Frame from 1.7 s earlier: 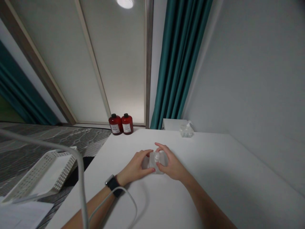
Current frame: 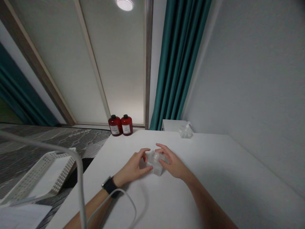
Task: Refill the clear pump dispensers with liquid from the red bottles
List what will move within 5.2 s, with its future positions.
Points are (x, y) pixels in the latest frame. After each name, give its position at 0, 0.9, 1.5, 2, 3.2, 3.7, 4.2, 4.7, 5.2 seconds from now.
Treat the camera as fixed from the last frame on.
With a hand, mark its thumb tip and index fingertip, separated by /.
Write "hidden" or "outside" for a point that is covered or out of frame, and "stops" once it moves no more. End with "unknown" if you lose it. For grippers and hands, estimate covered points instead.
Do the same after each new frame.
clear square pump bottle: (156, 163) (154, 163) (154, 160) (153, 161) (189, 143) (201, 141) (197, 136) (195, 133) (195, 132)
left hand: (151, 166)/(151, 150) (154, 169)/(153, 155) (148, 168)/(151, 151) (149, 169)/(151, 150) (183, 156)/(186, 143) (181, 140)/(182, 134) (183, 137)/(180, 124) (182, 138)/(181, 127) (182, 138)/(182, 129)
right hand: (159, 161)/(156, 145) (157, 161)/(154, 153) (153, 170)/(154, 147) (152, 168)/(152, 151) (190, 148)/(189, 136) (203, 143)/(203, 134) unknown

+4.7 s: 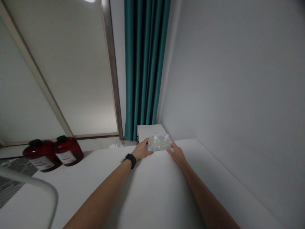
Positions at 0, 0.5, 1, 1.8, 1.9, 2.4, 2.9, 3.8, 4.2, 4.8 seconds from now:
left hand: (152, 153)/(151, 139) (152, 152)/(151, 141) (152, 152)/(151, 141) (153, 154)/(149, 137) (153, 155)/(147, 137) (135, 159)/(136, 155) (98, 196)/(104, 197) (99, 212)/(102, 218) stops
right hand: (168, 150)/(168, 139) (169, 149)/(167, 140) (169, 148)/(169, 137) (170, 151)/(174, 138) (170, 151)/(174, 139) (154, 160)/(156, 148) (120, 185)/(116, 180) (110, 206)/(106, 213) (109, 208)/(104, 215) (109, 211)/(104, 217)

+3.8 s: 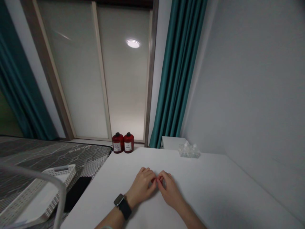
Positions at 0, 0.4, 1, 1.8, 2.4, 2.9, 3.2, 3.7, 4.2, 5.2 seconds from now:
clear square pump bottle: (194, 152) (194, 152) (194, 152) (194, 152) (194, 152) (194, 151) (189, 155) (167, 171) (169, 170) (174, 171)
clear square pump bottle: (184, 151) (184, 151) (184, 151) (184, 151) (184, 151) (184, 151) (179, 155) (154, 175) stops
white pump head with tube: (186, 145) (186, 145) (186, 145) (186, 145) (186, 145) (186, 144) (177, 150) (156, 167) (152, 168) (152, 169)
left hand: (154, 180)/(156, 184) (154, 180)/(156, 185) (154, 181)/(156, 185) (155, 181)/(157, 186) (156, 183)/(158, 188) (156, 184)/(158, 189) (155, 181)/(158, 185) (157, 183)/(156, 164) (154, 180)/(155, 168) (154, 173)/(155, 171)
right hand: (159, 180)/(157, 183) (159, 181)/(157, 184) (159, 182)/(157, 184) (162, 181)/(158, 180) (177, 154)/(177, 149) (185, 143)/(186, 141) (180, 147)/(182, 144) (155, 168)/(155, 169) (157, 175)/(154, 167) (154, 182)/(155, 164)

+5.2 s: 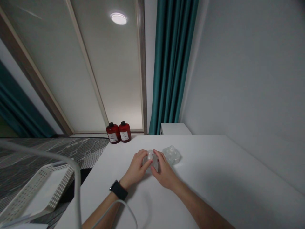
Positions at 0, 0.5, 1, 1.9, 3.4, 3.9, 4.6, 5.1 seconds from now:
clear square pump bottle: (151, 162) (149, 164) (152, 170) stops
white pump head with tube: (151, 156) (149, 157) (153, 160) (153, 158) (153, 158) (161, 152) (168, 150) (165, 152)
left hand: (152, 159)/(153, 157) (152, 162)/(149, 156) (154, 173)/(152, 161) stops
right hand: (153, 167)/(152, 150) (152, 167)/(151, 154) (154, 164)/(153, 153) (156, 163)/(153, 152) (152, 165)/(154, 149) (158, 156)/(161, 143) (163, 152)/(168, 143) (162, 154)/(166, 143)

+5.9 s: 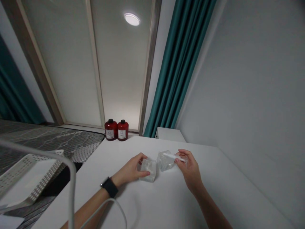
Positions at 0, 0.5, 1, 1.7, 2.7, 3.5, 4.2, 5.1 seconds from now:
white pump head with tube: (177, 158) (184, 160) (182, 163) stops
red bottle with black cap: (123, 130) (123, 130) (123, 130) (123, 130) (123, 130) (123, 130) (123, 130) (134, 148)
red bottle with black cap: (111, 130) (111, 130) (111, 130) (111, 130) (111, 130) (111, 130) (111, 130) (121, 140)
left hand: (148, 173)/(147, 162) (148, 171)/(148, 161) (148, 171)/(148, 161) (148, 172)/(147, 162) (145, 176)/(148, 162) (141, 157)/(144, 154) (125, 123)/(120, 122) (140, 147)/(137, 140)
right hand: (176, 158)/(179, 152) (181, 158)/(183, 159) (180, 163)/(179, 160) (176, 162)/(176, 157) (159, 156)/(153, 150) (151, 179)/(149, 159) (150, 178)/(150, 160) (152, 175)/(151, 157)

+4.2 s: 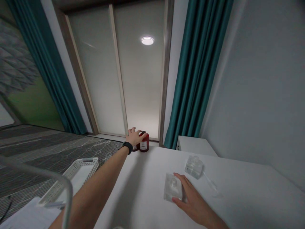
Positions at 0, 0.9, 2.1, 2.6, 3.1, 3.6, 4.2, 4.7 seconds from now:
clear square pump bottle: (173, 188) (175, 185) (183, 176) stops
red bottle with black cap: (144, 142) (156, 161) (165, 182) stops
red bottle with black cap: (134, 142) (143, 152) stops
left hand: (146, 133)/(142, 132) (163, 161)/(159, 152) (175, 202)/(174, 175) (174, 197)/(173, 174) stops
right hand: (176, 198)/(174, 175) (177, 194)/(175, 172) (176, 188)/(178, 186) (180, 191)/(173, 186) (182, 190)/(175, 179) (181, 192)/(174, 180) (181, 189)/(175, 178) (180, 190)/(174, 181)

